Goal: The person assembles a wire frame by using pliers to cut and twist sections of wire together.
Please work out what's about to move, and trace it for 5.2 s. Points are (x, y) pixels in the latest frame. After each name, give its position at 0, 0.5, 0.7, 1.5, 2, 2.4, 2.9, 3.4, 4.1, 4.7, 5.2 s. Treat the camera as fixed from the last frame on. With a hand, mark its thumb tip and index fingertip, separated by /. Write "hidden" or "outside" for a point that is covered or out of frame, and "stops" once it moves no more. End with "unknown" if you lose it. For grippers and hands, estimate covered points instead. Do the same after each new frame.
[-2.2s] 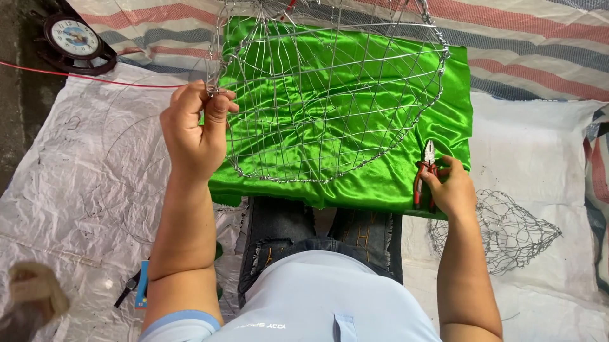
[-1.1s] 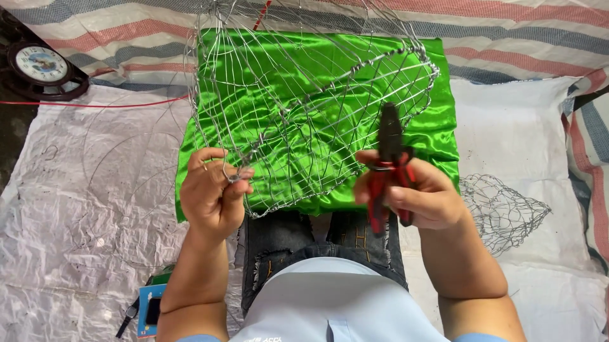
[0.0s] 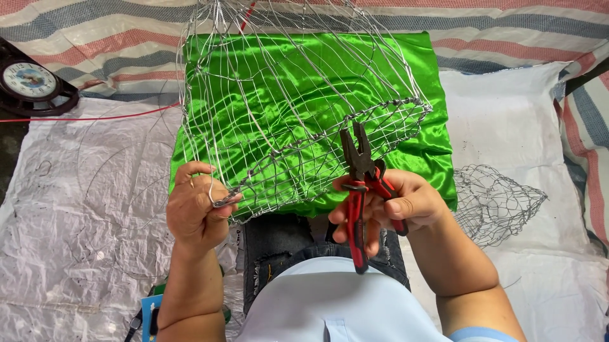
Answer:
red and black pliers: (364, 182) (387, 186) (387, 169) (403, 146) (409, 150) (411, 147) (405, 146) (439, 197) (428, 182) (421, 173) (409, 165)
left hand: (229, 216)/(236, 200) (218, 217)/(228, 201) (216, 216)/(227, 200) (224, 215)/(232, 200) (225, 216)/(233, 203) (231, 220)/(238, 207) (230, 217)/(239, 202) (234, 216)/(236, 209) (201, 207)/(212, 204) (190, 205)/(202, 203) (184, 197)/(182, 189)
right hand: (391, 210)/(336, 185) (407, 218)/(358, 185) (389, 203)/(369, 162) (396, 163)/(403, 117) (395, 169)/(404, 132) (394, 157)/(403, 139) (384, 154)/(394, 141) (446, 229)/(410, 205) (448, 205)/(402, 198) (441, 195)/(420, 209) (418, 187)/(427, 199)

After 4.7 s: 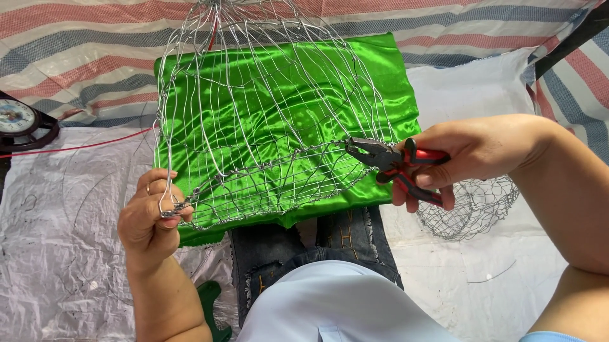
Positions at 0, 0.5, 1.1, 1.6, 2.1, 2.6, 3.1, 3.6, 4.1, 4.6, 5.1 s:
large silver wire frame: (266, 114) (261, 114) (257, 101) (260, 100) (260, 101) (265, 100) (275, 97) (270, 103) (267, 106) (259, 105) (252, 104)
red and black pliers: (396, 165) (386, 158) (378, 164) (379, 173) (382, 178) (380, 176) (395, 195) (390, 204) (396, 203) (437, 129) (415, 125)
left hand: (173, 220)/(186, 217) (167, 213)/(165, 205) (299, 128)/(324, 124) (310, 133)/(325, 132) (307, 138)/(326, 141) (322, 141)/(336, 142) (332, 135)/(343, 133) (331, 139)/(336, 149) (339, 158)/(331, 167) (314, 150)/(311, 159) (281, 131)/(291, 150)
right hand: (416, 184)/(400, 200) (397, 179)/(407, 189) (385, 185)/(390, 195) (395, 193)/(379, 205) (398, 195)/(397, 215) (409, 182)/(394, 162) (408, 214)/(394, 188) (414, 224)/(366, 217) (420, 221)/(385, 227) (455, 154)/(402, 135) (423, 148)/(389, 123)

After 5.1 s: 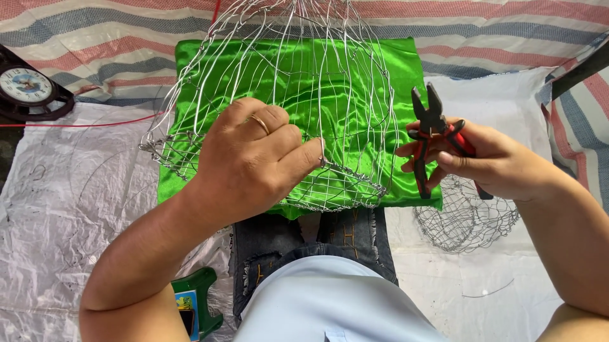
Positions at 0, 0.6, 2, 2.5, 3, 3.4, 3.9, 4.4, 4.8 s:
large silver wire frame: (281, 100) (305, 109) (334, 112) (343, 112) (347, 112) (355, 113) (363, 106) (370, 103) (369, 105)
red and black pliers: (438, 136) (418, 232) (442, 258) (442, 260) (440, 265) (440, 270) (441, 248) (430, 246) (420, 243)
left hand: (306, 129)/(314, 149) (347, 155)/(339, 184) (406, 212)/(383, 223) (411, 214)/(390, 219) (416, 214)/(391, 219) (416, 213)/(389, 226) (427, 181)/(399, 208) (421, 162)/(425, 178) (421, 164)/(419, 182)
right hand: (444, 160)/(411, 132) (450, 257)/(402, 247) (471, 271)/(427, 283) (465, 270)/(409, 286) (480, 292)/(426, 304) (453, 294)/(431, 308) (436, 260)/(432, 290) (426, 259)/(403, 256) (412, 248)/(393, 248)

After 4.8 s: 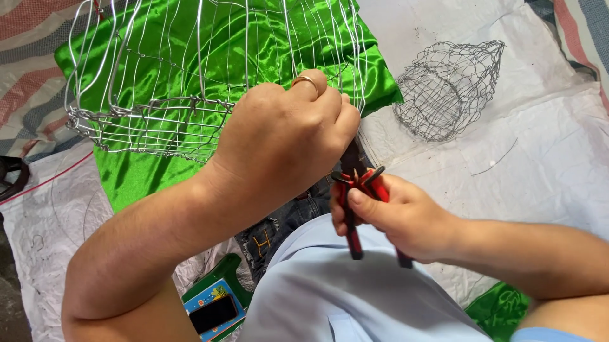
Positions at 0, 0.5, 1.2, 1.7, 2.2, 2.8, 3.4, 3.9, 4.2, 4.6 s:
large silver wire frame: (217, 68) (226, 75) (208, 69) (205, 58) (202, 66) (207, 71) (245, 37) (217, 50) (216, 54) (214, 62)
red and black pliers: (360, 185) (339, 180) (341, 188) (358, 181) (365, 180) (365, 191) (350, 180) (401, 168) (391, 175) (363, 206)
left hand: (315, 107)/(322, 128) (315, 111)/(329, 129) (284, 88)/(290, 113) (285, 96)/(296, 127) (301, 122)/(304, 148) (310, 137)/(308, 162) (308, 119)/(335, 119) (284, 140)/(264, 135) (286, 133)/(248, 147) (258, 110)/(257, 143)
right hand: (351, 196)/(337, 201) (315, 168)/(323, 178) (339, 209)/(311, 185) (377, 201)/(324, 200) (388, 194)/(336, 202) (369, 204)/(366, 227) (350, 205)/(326, 176) (398, 190)/(371, 149) (396, 198)/(361, 160) (376, 229)/(326, 200)

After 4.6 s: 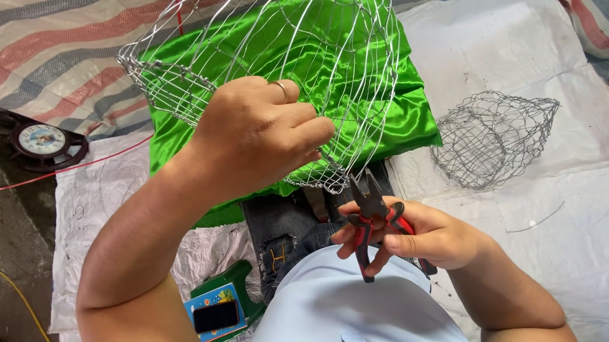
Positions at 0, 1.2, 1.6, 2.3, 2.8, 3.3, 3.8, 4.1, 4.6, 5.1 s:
large silver wire frame: (271, 71) (296, 69) (278, 74) (281, 69) (286, 58) (293, 69) (287, 74) (284, 77) (278, 76) (269, 83)
red and black pliers: (379, 220) (384, 205) (373, 222) (351, 198) (351, 206) (356, 206) (361, 212) (365, 207) (353, 197) (345, 171)
left hand: (299, 116)/(293, 144) (309, 159)/(314, 147) (293, 128)/(295, 85) (323, 140)/(312, 94) (327, 156)/(319, 120) (312, 132)/(331, 135) (308, 129)/(331, 133) (313, 122)/(343, 126) (342, 116)/(351, 120) (324, 110)/(337, 110)
right hand: (388, 244)/(345, 209) (392, 226)/(355, 192) (385, 241)/(341, 214) (365, 223)/(316, 200) (368, 229)/(314, 207) (369, 226)/(319, 216) (367, 225)/(327, 220) (363, 221)/(337, 206) (343, 207)/(333, 180) (326, 186)/(330, 151)

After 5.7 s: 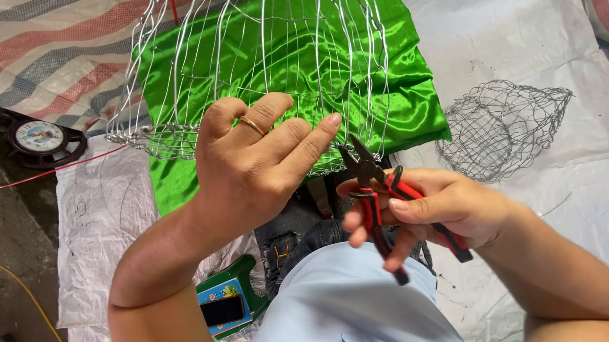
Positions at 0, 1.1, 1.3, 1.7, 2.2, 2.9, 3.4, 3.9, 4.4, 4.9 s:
large silver wire frame: (257, 76) (257, 84) (258, 79) (256, 80) (243, 85) (255, 92) (312, 86) (320, 73) (318, 71) (316, 66)
red and black pliers: (379, 190) (356, 184) (344, 175) (373, 203) (408, 184) (409, 184) (455, 184) (522, 161) (509, 177) (434, 171)
left hand: (313, 123)/(335, 120) (337, 139)/(349, 126) (332, 128)/(343, 123) (346, 148)/(337, 109) (321, 169)/(300, 138) (347, 185)/(347, 174) (226, 131)/(146, 68) (239, 100)/(200, 64) (256, 120)/(248, 77) (280, 120)/(258, 118)
right hand: (393, 209)/(345, 194) (338, 195)/(330, 169) (327, 187)/(327, 169) (377, 227)/(342, 189) (409, 207)/(376, 164) (397, 189)/(390, 159) (432, 194)/(439, 172) (504, 167)/(517, 131) (495, 194)/(486, 139) (428, 193)/(406, 148)

